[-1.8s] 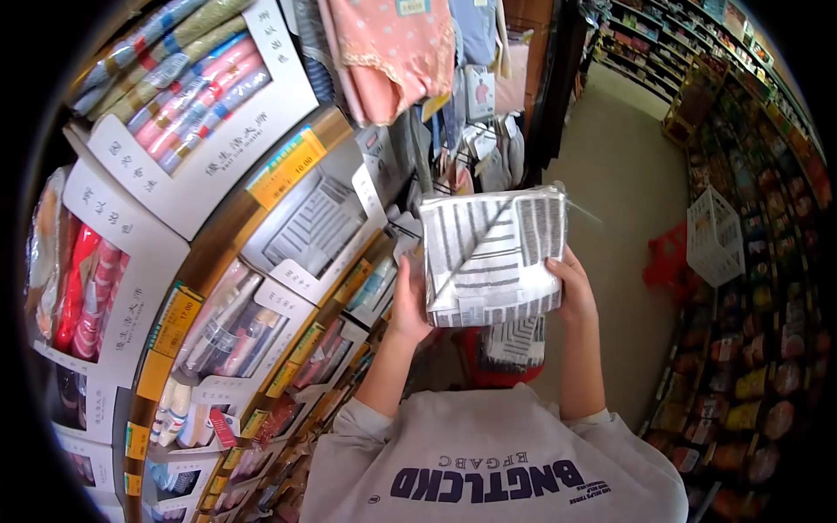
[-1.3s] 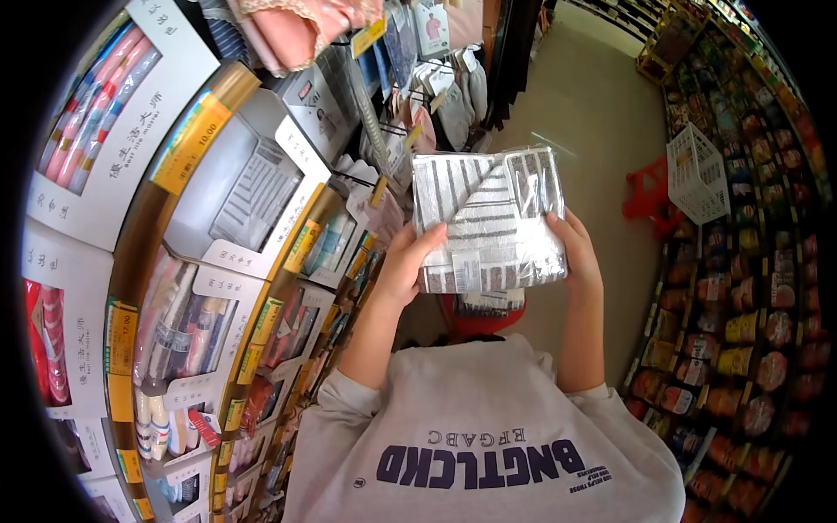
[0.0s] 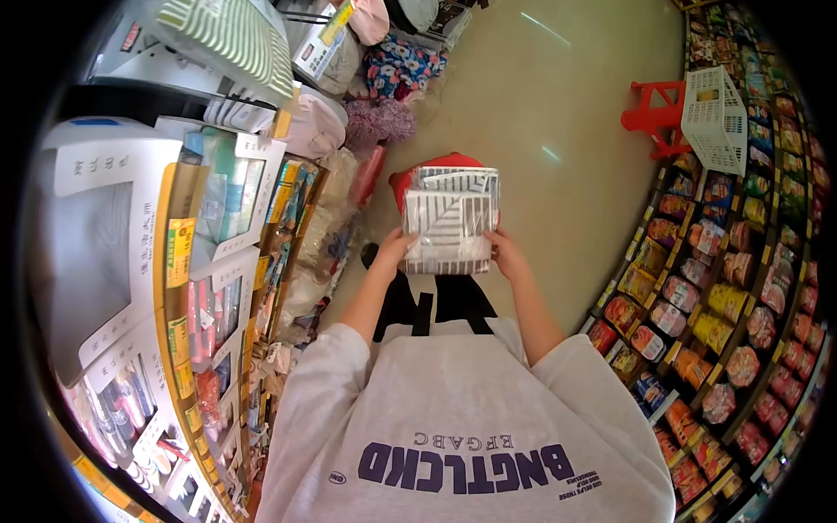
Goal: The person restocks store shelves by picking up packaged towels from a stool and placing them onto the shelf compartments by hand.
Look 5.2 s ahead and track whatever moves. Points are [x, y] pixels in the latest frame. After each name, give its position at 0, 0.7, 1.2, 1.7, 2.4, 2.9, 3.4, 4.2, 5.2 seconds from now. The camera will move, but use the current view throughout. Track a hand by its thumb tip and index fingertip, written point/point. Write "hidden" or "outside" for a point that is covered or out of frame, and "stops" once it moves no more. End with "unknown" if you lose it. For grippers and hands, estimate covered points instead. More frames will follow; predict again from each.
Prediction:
grey-striped packaged towels: [447, 231] [453, 201] stops
grey-striped packaged towels: [111, 242] [111, 242] [111, 242] [111, 242] [111, 242] [111, 242] [62, 281] [67, 375] [152, 372]
left hand: [416, 235]/[414, 230] [384, 265]/[380, 259] [302, 269]/[296, 255] [154, 312]/[108, 308] [175, 305]/[135, 298] [180, 312]/[130, 301] [176, 305]/[138, 290] [81, 379]/[65, 327] [218, 424]/[164, 366]
right hand: [487, 231]/[484, 226] [495, 249]/[494, 248] [388, 236]/[384, 230] [115, 298]/[99, 291] [125, 267]/[127, 252] [141, 255]/[139, 239] [101, 280]/[51, 288] [74, 342]/[49, 344] [330, 359]/[283, 258]

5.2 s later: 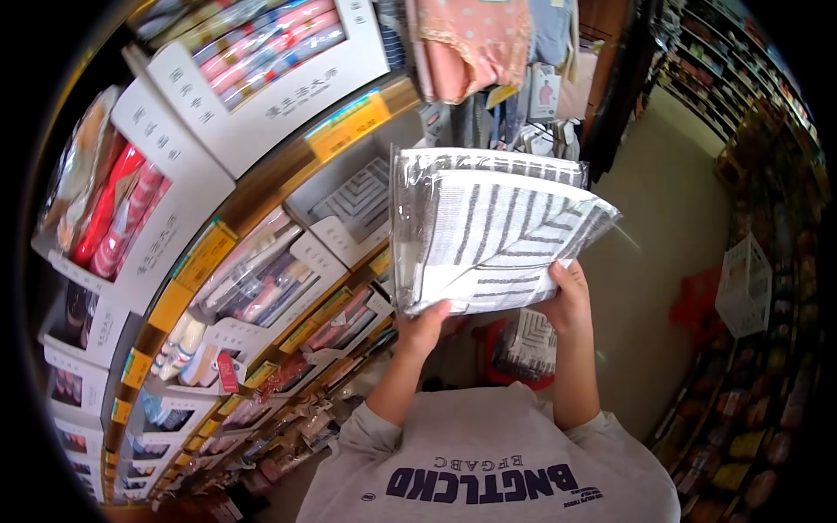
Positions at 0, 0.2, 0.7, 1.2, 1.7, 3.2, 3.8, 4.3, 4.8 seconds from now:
grey-striped packaged towels: [494, 235] [541, 243] [584, 275] [542, 323] [540, 350] [502, 363] stops
left hand: [445, 303]/[432, 262] [464, 290]/[442, 248] [533, 290]/[527, 269] [522, 321]/[515, 322] [521, 347]/[510, 349] [425, 300]/[423, 292] [391, 245]/[382, 223] [397, 247]/[379, 228] [394, 247]/[377, 229]
right hand: [554, 263]/[541, 242] [587, 278]/[579, 253] [617, 308]/[618, 282] [569, 336]/[568, 334] [562, 365]/[565, 359] [451, 290]/[450, 290] [396, 222]/[397, 215] [395, 220]/[398, 216] [389, 219]/[367, 193]

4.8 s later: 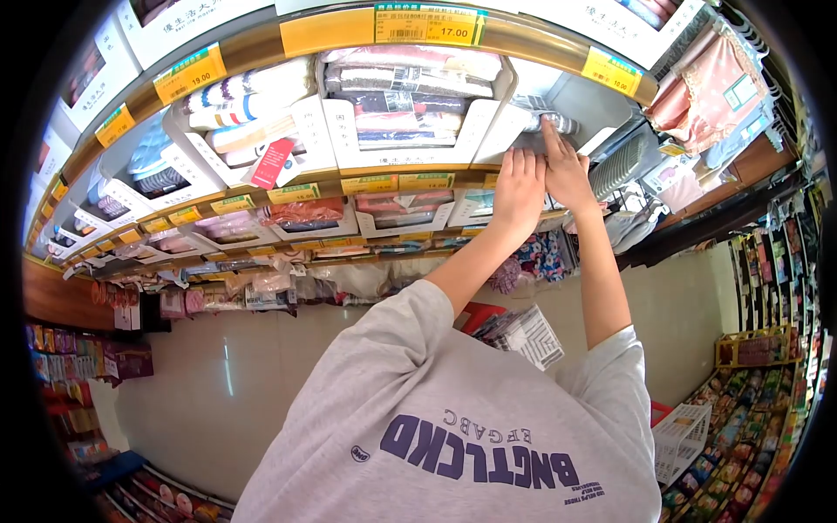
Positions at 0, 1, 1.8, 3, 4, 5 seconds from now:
grey-striped packaged towels: [540, 120] [545, 89] [591, 136] [627, 241] [621, 235] [621, 232]
left hand: [537, 179]/[537, 155] [559, 162]/[557, 112] [552, 118]/[575, 130] [573, 225]/[591, 205] [555, 211]/[578, 202] [552, 213]/[569, 199]
right hand: [545, 156]/[546, 122] [572, 113]/[578, 104] [623, 200]/[633, 178] [677, 324]/[682, 286] [674, 322]/[686, 286] [673, 313]/[685, 279]

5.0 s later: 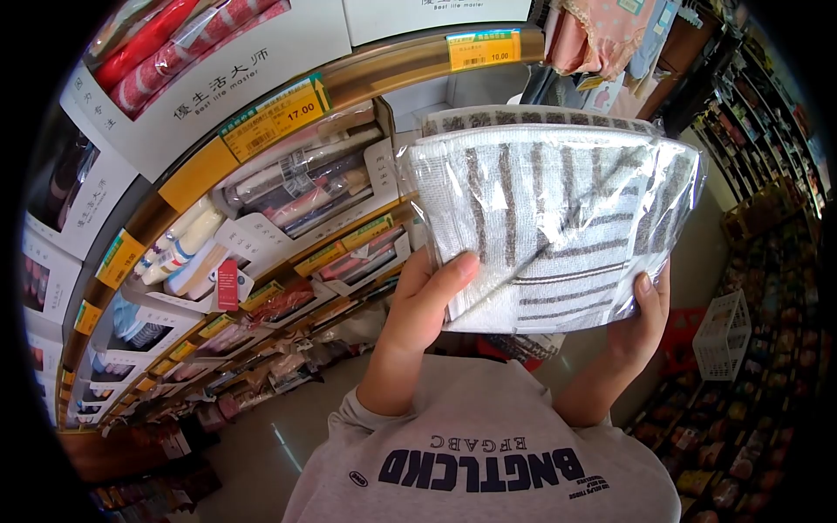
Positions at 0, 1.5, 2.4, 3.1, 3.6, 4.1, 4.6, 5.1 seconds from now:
grey-striped packaged towels: [552, 225] [468, 118] [487, 106] [439, 110] [430, 117] [429, 129] stops
left hand: [462, 256]/[481, 223] [439, 161]/[447, 146] [456, 99]/[471, 108] [437, 108]/[443, 109] [475, 132]/[442, 124] [479, 186]/[455, 169] [502, 237]/[498, 228] [508, 314]/[496, 311]
right hand: [643, 278]/[648, 228] [528, 123]/[519, 113] [520, 113]/[485, 116] [460, 98]/[449, 98] [460, 113]/[455, 114] [443, 157]/[445, 154] [496, 204]/[492, 185] [559, 337]/[574, 331]

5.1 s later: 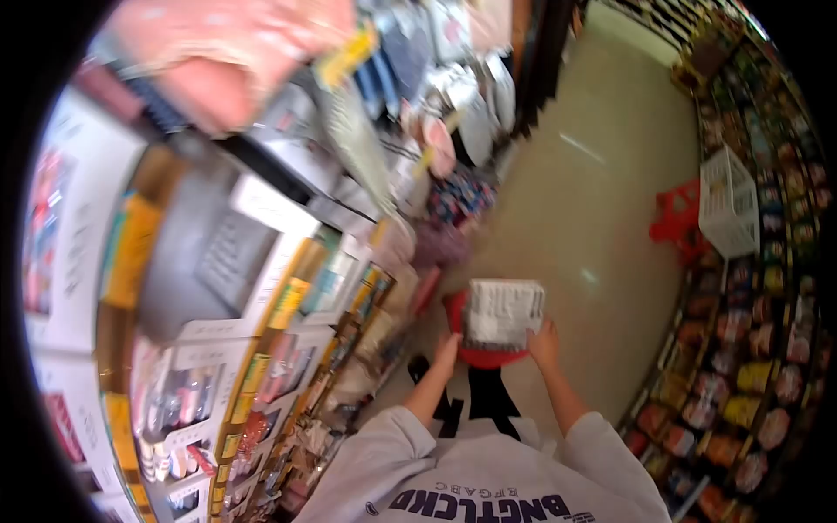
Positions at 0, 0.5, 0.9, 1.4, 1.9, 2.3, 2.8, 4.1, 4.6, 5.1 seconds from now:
grey-striped packaged towels: [504, 312] [503, 310] [489, 306] [380, 266] [255, 271] [231, 275] [219, 243] [231, 240] [230, 248] [230, 248]
left hand: [459, 335]/[449, 333] [474, 330]/[466, 329] [456, 318]/[452, 318] [344, 357]/[338, 321] [235, 407]/[216, 364] [224, 366]/[230, 331] [182, 302]/[193, 275] [226, 289]/[230, 275] [386, 301]/[398, 282] [447, 341]/[447, 342]
right hand: [529, 331]/[545, 315] [529, 336]/[539, 332] [521, 320]/[523, 317] [448, 297]/[413, 271] [308, 297]/[272, 275] [260, 272]/[253, 267] [206, 262]/[198, 252] [230, 248]/[234, 256] [439, 271]/[423, 269] [541, 337]/[533, 334]

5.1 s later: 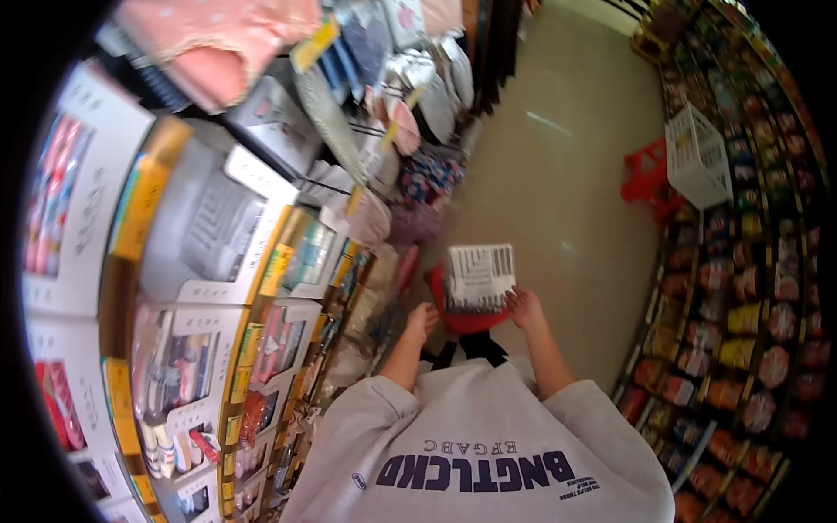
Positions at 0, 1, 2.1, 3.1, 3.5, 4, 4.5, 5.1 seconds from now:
grey-striped packaged towels: [480, 275] [480, 293] [355, 186] [240, 213] [229, 217] [219, 204] [231, 213] [225, 215]
left hand: [429, 301]/[430, 305] [456, 311]/[450, 310] [308, 302]/[283, 259] [212, 307]/[214, 284] [199, 313]/[191, 282] [174, 271]/[182, 234] [210, 251]/[214, 233] [372, 260]/[369, 244]
right hand: [519, 287]/[511, 287] [518, 308]/[517, 313] [412, 225]/[367, 198] [241, 220]/[227, 212] [210, 212]/[195, 211] [185, 192]/[176, 194] [218, 188]/[215, 204] [381, 233]/[365, 232]

